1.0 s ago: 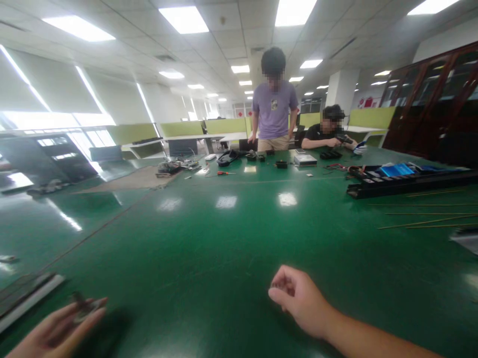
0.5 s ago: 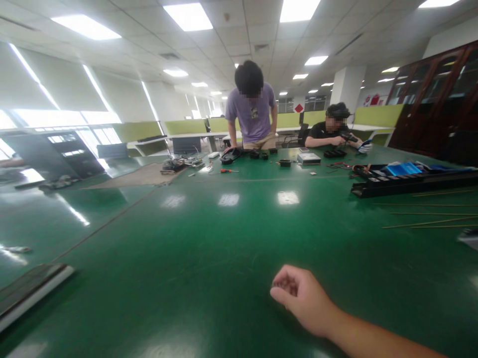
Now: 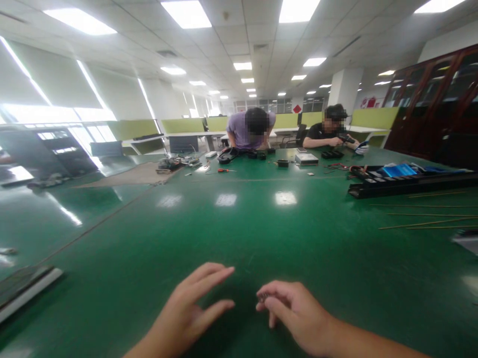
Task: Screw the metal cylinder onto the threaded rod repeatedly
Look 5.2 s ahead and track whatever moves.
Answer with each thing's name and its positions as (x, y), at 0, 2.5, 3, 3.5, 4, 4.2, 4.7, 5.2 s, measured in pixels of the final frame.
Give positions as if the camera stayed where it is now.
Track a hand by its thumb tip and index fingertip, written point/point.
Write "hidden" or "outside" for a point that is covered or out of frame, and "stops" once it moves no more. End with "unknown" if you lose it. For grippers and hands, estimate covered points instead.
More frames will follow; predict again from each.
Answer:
metal cylinder with threaded shaft: hidden (158, 254) (263, 291) (263, 296) stops
left hand: (223, 302)/(228, 274) (185, 253)/(178, 245) (259, 300)/(271, 278) (261, 306)/(264, 294) stops
right hand: (263, 301)/(255, 303) (262, 316)/(254, 312) (274, 306)/(266, 288) (274, 311)/(267, 296) (273, 308)/(270, 306) (273, 308)/(271, 308) (269, 302)/(270, 308) (269, 301)/(271, 307)

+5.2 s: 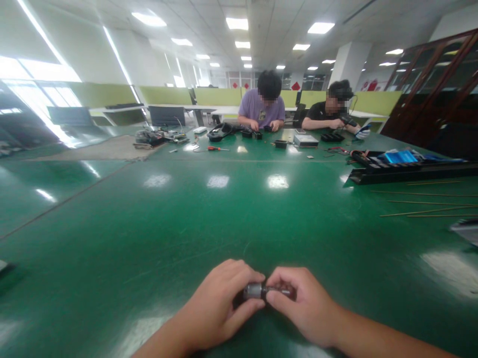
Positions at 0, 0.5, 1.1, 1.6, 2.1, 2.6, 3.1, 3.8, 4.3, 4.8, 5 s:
metal cylinder with threaded shaft: (260, 290) (260, 291) (259, 291) (257, 292) (253, 291) (252, 290) (250, 289) (249, 287) (247, 286) stops
left hand: (260, 305)/(263, 289) (260, 303)/(263, 289) (258, 303)/(263, 289) (255, 302)/(262, 289) (253, 302)/(260, 289) (251, 299)/(259, 286) (248, 299)/(256, 285) (248, 295)/(255, 282) (245, 294)/(253, 281) stops
right hand: (267, 297)/(269, 303) (266, 299)/(269, 303) (265, 297)/(269, 302) (266, 298)/(271, 304) (265, 298)/(270, 303) (265, 296)/(269, 301) (266, 296)/(270, 301) (267, 293)/(272, 299) (267, 291)/(273, 299) (268, 288)/(275, 297) (268, 287)/(276, 296)

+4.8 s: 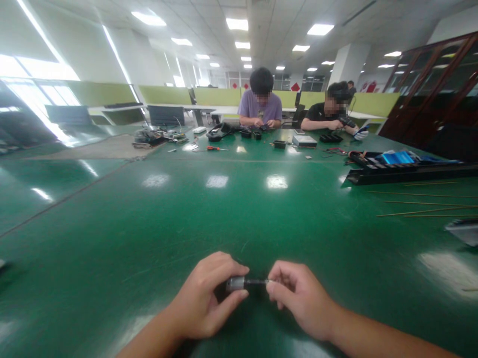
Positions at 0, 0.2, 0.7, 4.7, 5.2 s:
right hand: (265, 286)/(271, 294) (265, 285)/(272, 294) (266, 285)/(273, 293) (254, 317)/(258, 338) (254, 319)/(257, 337)

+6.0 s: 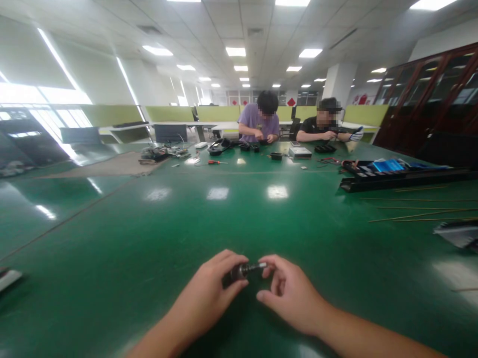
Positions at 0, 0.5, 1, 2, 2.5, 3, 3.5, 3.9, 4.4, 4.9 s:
metal cylinder with threaded shaft: (241, 271) (250, 291) (252, 293) (253, 291) (252, 290) (251, 289) (250, 288) (249, 287) stops
left hand: (243, 280)/(251, 266) (249, 304)/(254, 284) (250, 307)/(254, 288) (251, 304)/(254, 285) (251, 302)/(253, 283) (249, 299)/(251, 281) (247, 299)/(250, 279) (246, 298)/(249, 279) stops
right hand: (261, 299)/(257, 267) (265, 301)/(257, 281) (261, 304)/(257, 298) (260, 300)/(260, 297) (261, 298)/(262, 297) (261, 297)/(262, 296) (262, 296)/(263, 295) (261, 294)/(262, 293) stops

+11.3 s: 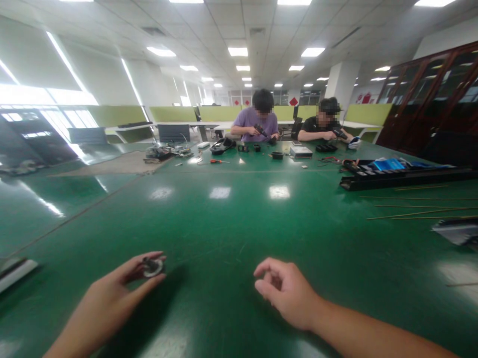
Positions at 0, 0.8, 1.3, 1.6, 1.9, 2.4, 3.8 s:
metal cylinder with threaded shaft: hidden (240, 285) (243, 287) (247, 290) stops
right hand: (256, 285)/(255, 282) (257, 303)/(254, 290) (257, 304)/(253, 291) (257, 304)/(254, 295) (258, 303)/(253, 293) (255, 298)/(253, 295) (256, 299)/(254, 297)

